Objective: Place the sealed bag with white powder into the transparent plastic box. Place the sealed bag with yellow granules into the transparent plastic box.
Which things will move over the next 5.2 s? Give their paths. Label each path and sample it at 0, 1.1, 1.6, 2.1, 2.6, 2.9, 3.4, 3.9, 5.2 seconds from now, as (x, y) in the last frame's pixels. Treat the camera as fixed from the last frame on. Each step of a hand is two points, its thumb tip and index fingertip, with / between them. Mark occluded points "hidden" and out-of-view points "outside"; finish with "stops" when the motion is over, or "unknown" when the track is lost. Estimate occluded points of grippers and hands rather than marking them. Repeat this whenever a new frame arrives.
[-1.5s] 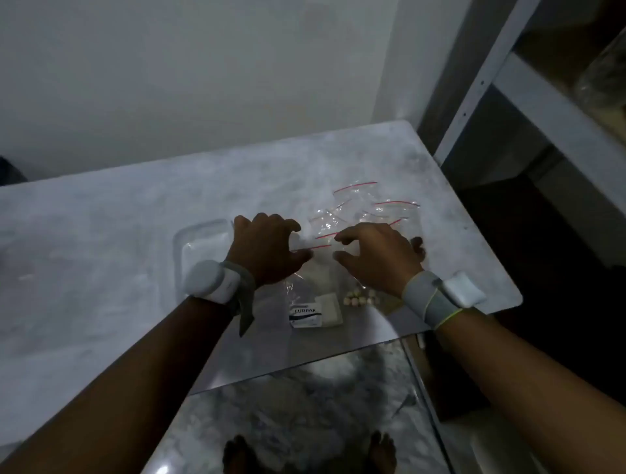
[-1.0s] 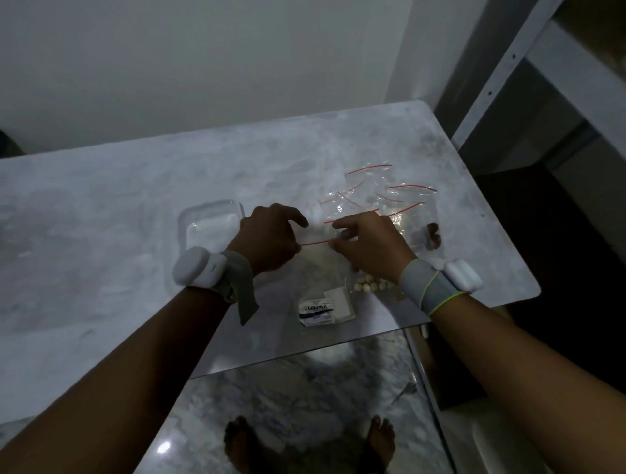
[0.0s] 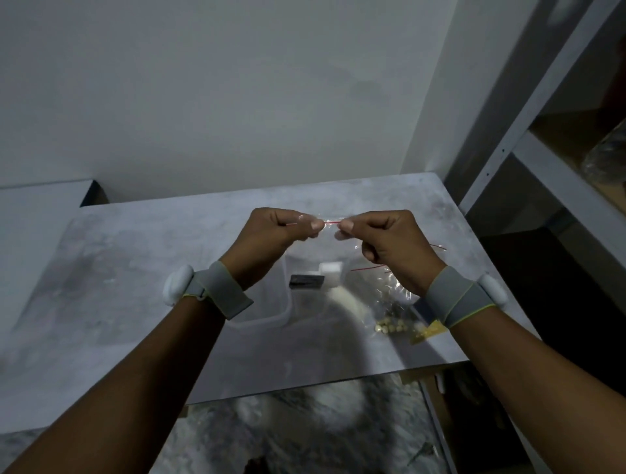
zip bag with white powder packet: (318, 259) (239, 256) (244, 266) (252, 268) stops
zip bag with yellow granules: (416, 315) hidden hidden hidden (413, 297) (412, 304) (382, 255) (336, 257) (246, 273)
left hand: (318, 223)/(319, 226) (218, 221)/(229, 218) (220, 235)/(227, 234) (282, 216)/(279, 206) (399, 265)/(383, 253) (398, 279)/(381, 248) (374, 237)/(376, 238) (325, 224)/(331, 232) (224, 243)/(225, 238)
right hand: (345, 221)/(338, 225) (244, 223)/(244, 225) (252, 231)/(253, 232) (307, 221)/(306, 213) (426, 254)/(420, 247) (419, 266)/(415, 266) (402, 233)/(395, 231) (364, 224)/(359, 228) (249, 243)/(248, 240)

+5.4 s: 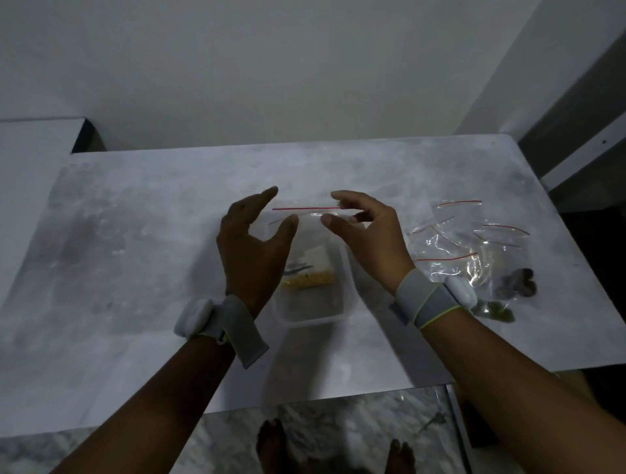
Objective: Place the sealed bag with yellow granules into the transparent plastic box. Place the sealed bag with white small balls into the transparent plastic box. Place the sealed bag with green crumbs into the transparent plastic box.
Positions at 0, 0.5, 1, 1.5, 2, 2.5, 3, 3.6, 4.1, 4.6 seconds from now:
zip bag with small white balls: (445, 276) (445, 276) (452, 300) (441, 262) (401, 248) (361, 247) (317, 264) (310, 264) stops
zip bag with green crumbs: (492, 291) (492, 291) (492, 291) (492, 291) (492, 291) (492, 291) (492, 291) (492, 291) (492, 291) (495, 278)
left hand: (294, 216)/(275, 190) (435, 252)/(427, 221) (450, 277)/(432, 236) (470, 234)/(459, 232) (407, 216)/(411, 222) (364, 212)/(370, 208) (294, 230)/(304, 227) (355, 220)/(349, 199) (477, 241)/(466, 229) (482, 251)/(476, 241)
right hand: (326, 215)/(332, 196) (479, 250)/(483, 238) (483, 260)/(482, 260) (497, 233)/(486, 236) (443, 216)/(434, 221) (382, 215)/(382, 213) (333, 229)/(332, 231) (389, 223)/(396, 207) (514, 249)/(513, 242) (523, 250)/(518, 244)

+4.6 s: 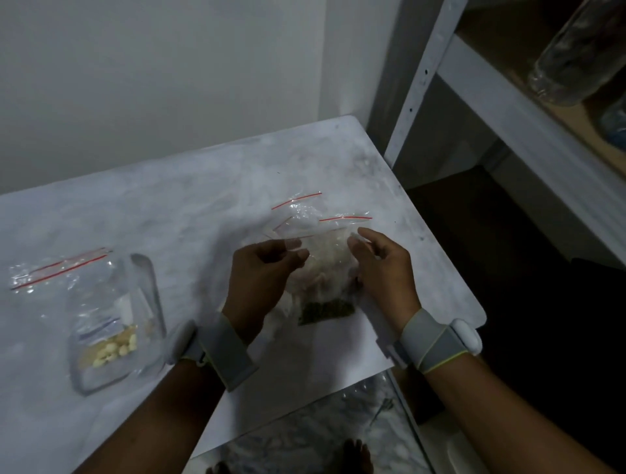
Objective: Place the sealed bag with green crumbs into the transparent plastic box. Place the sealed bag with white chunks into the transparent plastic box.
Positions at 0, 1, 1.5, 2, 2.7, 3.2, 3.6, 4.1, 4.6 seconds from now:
zip bag with green crumbs: (323, 280) (198, 297) (86, 334) (29, 348) (73, 344) stops
zip bag with white chunks: (270, 292) (270, 292) (270, 292) (270, 292) (270, 292) (270, 292) (280, 290) (275, 272) (230, 267)
left hand: (301, 253)/(299, 243) (176, 257)/(183, 258) (31, 288)/(60, 276) outside (49, 289)/(16, 252) (238, 269)/(226, 240) (276, 243)/(263, 213) (256, 248)/(247, 214) (175, 253)/(192, 237)
right hand: (349, 240)/(351, 233) (236, 251)/(231, 254) (98, 275)/(97, 275) (22, 299)/(31, 305) (139, 257)/(147, 239) (284, 252)/(288, 235) (306, 260)/(308, 253) (285, 251)/(275, 233) (241, 232)/(235, 235)

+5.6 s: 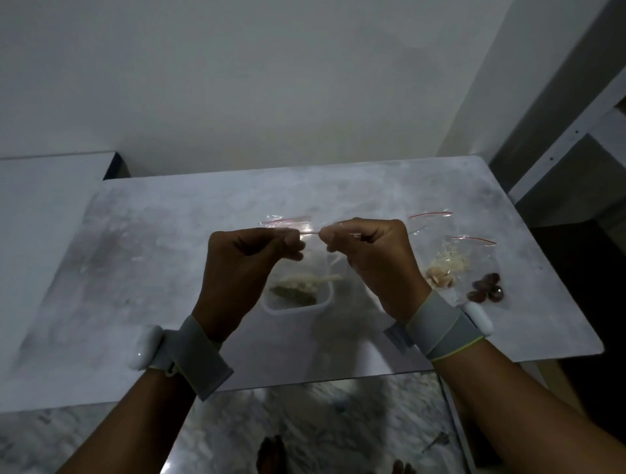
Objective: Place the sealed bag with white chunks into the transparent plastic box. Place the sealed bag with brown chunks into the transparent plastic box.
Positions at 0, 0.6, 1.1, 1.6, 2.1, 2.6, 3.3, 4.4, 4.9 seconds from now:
zip bag with white chunks: (311, 262) (294, 279) (292, 276) (292, 276) (292, 276) (292, 276) (292, 276) hidden hidden
zip bag with brown chunks: (435, 264) (435, 264) (435, 264) (435, 264) (432, 249) (411, 253) (343, 247) (287, 277) (287, 277)
left hand: (291, 238)/(297, 231) (276, 250)/(259, 224) (399, 245)/(397, 225) (414, 246)/(399, 222) (439, 230)/(436, 228) (416, 218)/(416, 215) (329, 213)/(332, 208) (383, 236)/(376, 203) (484, 244)/(455, 225)
right hand: (327, 235)/(324, 236) (303, 248)/(306, 235) (419, 246)/(424, 237) (448, 240)/(441, 235) (453, 223)/(449, 221) (439, 216)/(433, 215) (359, 210)/(357, 210) (403, 235)/(407, 220) (504, 253)/(503, 247)

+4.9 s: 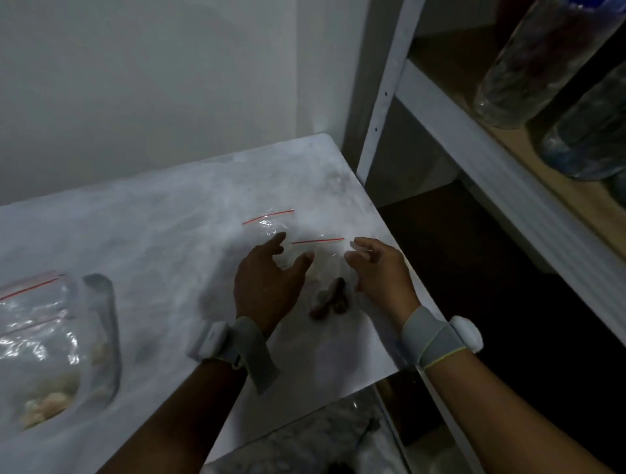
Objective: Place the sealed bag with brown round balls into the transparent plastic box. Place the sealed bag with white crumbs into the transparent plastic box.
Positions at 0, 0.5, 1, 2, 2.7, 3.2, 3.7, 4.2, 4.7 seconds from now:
zip bag with brown round balls: (325, 280) (321, 282) (223, 267) outside outside outside stops
zip bag with white crumbs: (274, 233) (274, 233) (274, 233) (274, 233) (274, 233) (274, 233) (274, 233) (258, 236) (170, 222)
left hand: (312, 249)/(285, 229) (305, 255)/(306, 243) (199, 208)/(214, 219) outside outside (99, 244)/(88, 212) (258, 227)/(235, 203) (238, 223)/(237, 213) (142, 178)/(161, 174)
right hand: (343, 252)/(348, 241) (341, 233)/(333, 238) (263, 201)/(254, 202) outside/(4, 283) outside (182, 240)/(193, 225) (295, 214)/(295, 208) (285, 201)/(277, 205) (219, 164)/(210, 167)

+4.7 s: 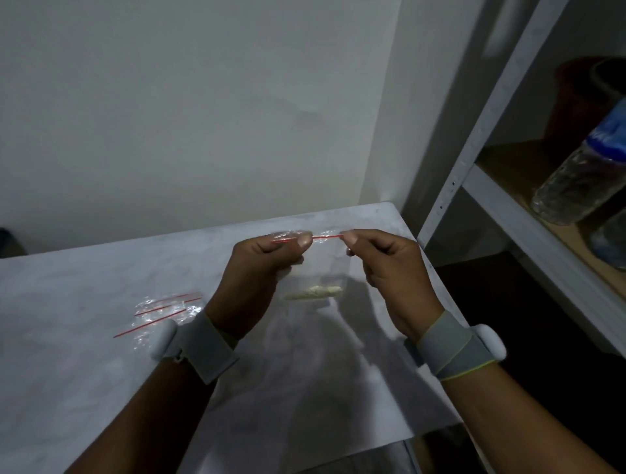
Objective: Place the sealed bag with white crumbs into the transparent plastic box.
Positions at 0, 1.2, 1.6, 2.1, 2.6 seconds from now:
zip bag with white crumbs: (318, 270) (279, 276) (243, 296) (144, 356) (155, 371)
left hand: (306, 240)/(313, 237) (271, 235)/(278, 232) (228, 254)/(234, 249) (109, 325)/(134, 314) (116, 331)/(108, 310)
right hand: (352, 235)/(343, 236) (309, 243)/(304, 237) (274, 254)/(270, 250) (164, 321)/(164, 319) (164, 330)/(175, 310)

